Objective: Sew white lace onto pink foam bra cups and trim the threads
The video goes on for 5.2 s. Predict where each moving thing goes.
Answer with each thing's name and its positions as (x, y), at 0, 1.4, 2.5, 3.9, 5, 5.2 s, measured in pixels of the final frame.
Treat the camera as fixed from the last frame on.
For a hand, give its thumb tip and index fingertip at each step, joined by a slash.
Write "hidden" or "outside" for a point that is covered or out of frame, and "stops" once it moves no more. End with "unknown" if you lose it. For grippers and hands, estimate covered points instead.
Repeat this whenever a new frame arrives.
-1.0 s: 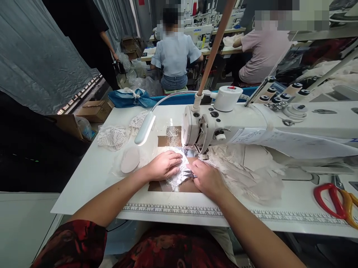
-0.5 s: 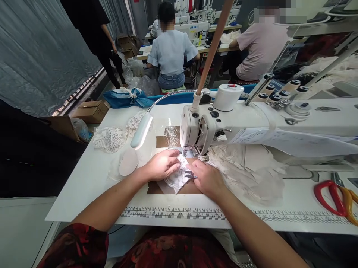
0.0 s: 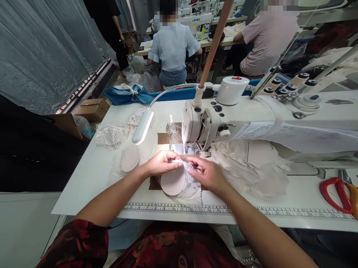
pink foam bra cup with white lace: (178, 181) (176, 186) (177, 185) (178, 185) (175, 188) (174, 188)
small black thread snips: (196, 167) (199, 170) (187, 166) (186, 165) (195, 169) (195, 169)
left hand: (183, 164)/(181, 167) (181, 168)/(181, 170) (181, 166)/(185, 166) (181, 165)/(184, 168) (185, 173)/(183, 170) (184, 170)/(184, 172)
right hand: (190, 168)/(187, 161) (192, 169)/(193, 171) (188, 170)/(184, 160) (187, 167)/(185, 159) stops

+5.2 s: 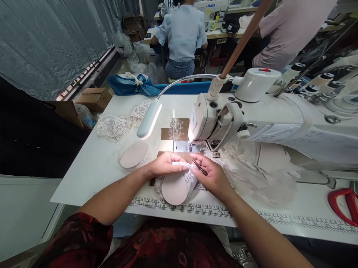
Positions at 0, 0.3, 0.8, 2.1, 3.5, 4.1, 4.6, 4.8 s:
left hand: (188, 169)/(188, 170) (186, 165)/(189, 166) (186, 163)/(189, 165) (190, 171)/(187, 176) (182, 166)/(180, 171) (182, 166)/(175, 172) (179, 167)/(178, 168) (186, 173)/(186, 168)
right hand: (193, 167)/(190, 155) (196, 168)/(192, 156) (194, 168)/(191, 158) (191, 166)/(191, 170) (194, 168)/(197, 170) (194, 164)/(197, 172) (192, 168)/(189, 167) (189, 172)/(189, 176)

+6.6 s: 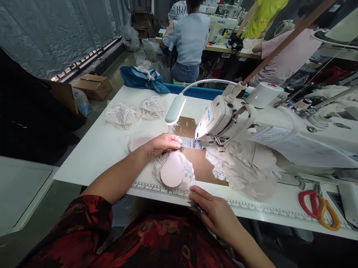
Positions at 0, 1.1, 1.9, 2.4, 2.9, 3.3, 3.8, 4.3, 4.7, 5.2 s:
pink foam bra cup with white lace: (173, 170) (174, 169) (181, 180) (184, 174) (184, 172) (185, 172) (185, 171) (184, 167) (183, 162) (185, 168)
small black thread snips: (200, 209) hidden (201, 164) (206, 166) (207, 166) (207, 166) (207, 166) (210, 165) (197, 161) (196, 162)
left hand: (183, 148)/(183, 144) (186, 144)/(182, 141) (183, 168)/(189, 163) (181, 157)/(174, 156) (181, 154)/(177, 154) (182, 153)/(178, 153) (179, 156)/(177, 154) (180, 148)/(184, 145) (187, 142)/(190, 142) (191, 160)/(192, 151)
right hand: (202, 209)/(188, 195) (186, 155)/(182, 151) (193, 162)/(191, 158) (199, 163)/(197, 160) (199, 163)/(197, 159) (200, 163)/(198, 158) (200, 163)/(198, 157) (201, 162)/(209, 171) (200, 163)/(193, 155) (200, 163)/(195, 160)

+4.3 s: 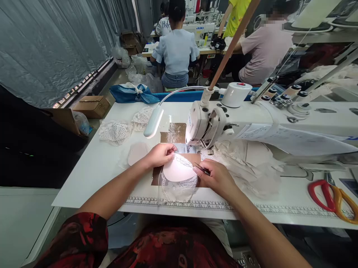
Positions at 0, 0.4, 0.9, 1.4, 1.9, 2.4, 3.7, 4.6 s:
pink foam bra cup with white lace: (178, 175) (178, 170) (181, 176) (179, 173) (178, 171) (175, 167) (175, 163) (175, 158)
small black thread snips: (203, 170) (193, 167) (192, 167) (192, 166) (192, 165) (192, 166) (191, 169) (192, 166)
left hand: (173, 156)/(177, 152) (180, 149)/(183, 148) (186, 167)/(186, 157) (185, 167)/(188, 154) (183, 165)/(187, 153) (180, 159)/(187, 154) (184, 158)/(188, 157) (183, 159)/(188, 155)
right hand: (194, 168)/(204, 176) (196, 168)/(187, 161) (195, 168)/(190, 166) (193, 167)/(188, 156) stops

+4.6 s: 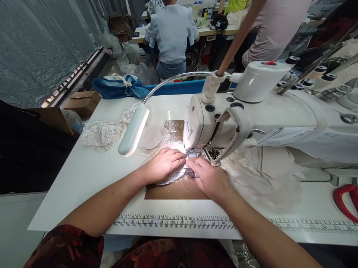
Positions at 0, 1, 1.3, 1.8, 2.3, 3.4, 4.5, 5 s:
pink foam bra cup with white lace: (172, 164) (172, 161) (172, 158) (171, 155) (172, 156) (172, 155) (172, 152) (172, 152)
left hand: (181, 165)/(187, 160) (179, 161)/(186, 157) (179, 160)/(185, 154) (180, 165)/(183, 161) (180, 161)/(173, 165) (180, 168)/(186, 159) stops
right hand: (199, 172)/(187, 163) (200, 172)/(188, 162) (200, 172)/(188, 161) (199, 175)/(188, 167) (202, 174)/(188, 161) (198, 172)/(188, 162) (198, 175)/(186, 162) (197, 177)/(187, 171)

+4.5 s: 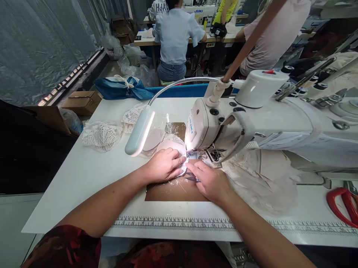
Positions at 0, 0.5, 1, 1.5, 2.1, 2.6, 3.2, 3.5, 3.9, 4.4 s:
pink foam bra cup with white lace: (172, 153) (173, 153) (173, 153) (172, 153) (172, 153) (172, 153) (171, 151) (170, 150) (169, 146) (175, 178)
small black thread snips: (192, 178) (191, 180) (191, 179) (190, 179) (191, 178) (192, 175) (191, 179) (192, 177) (192, 173) (199, 173)
left hand: (183, 171)/(185, 159) (182, 172)/(187, 160) (183, 171)/(186, 161) (185, 172)/(188, 161) (183, 171)/(187, 159) (182, 172)/(187, 159) (182, 172)/(187, 163) (181, 169)/(187, 161) (180, 162)/(182, 152) (178, 200)/(180, 180)
right hand: (199, 177)/(186, 164) (197, 179)/(188, 172) (197, 178)/(188, 171) (197, 177)/(188, 171) (197, 176)/(188, 169) (199, 175)/(189, 166) (199, 178)/(188, 170) (198, 177)/(187, 166) (198, 175)/(186, 162) (197, 173)/(186, 163)

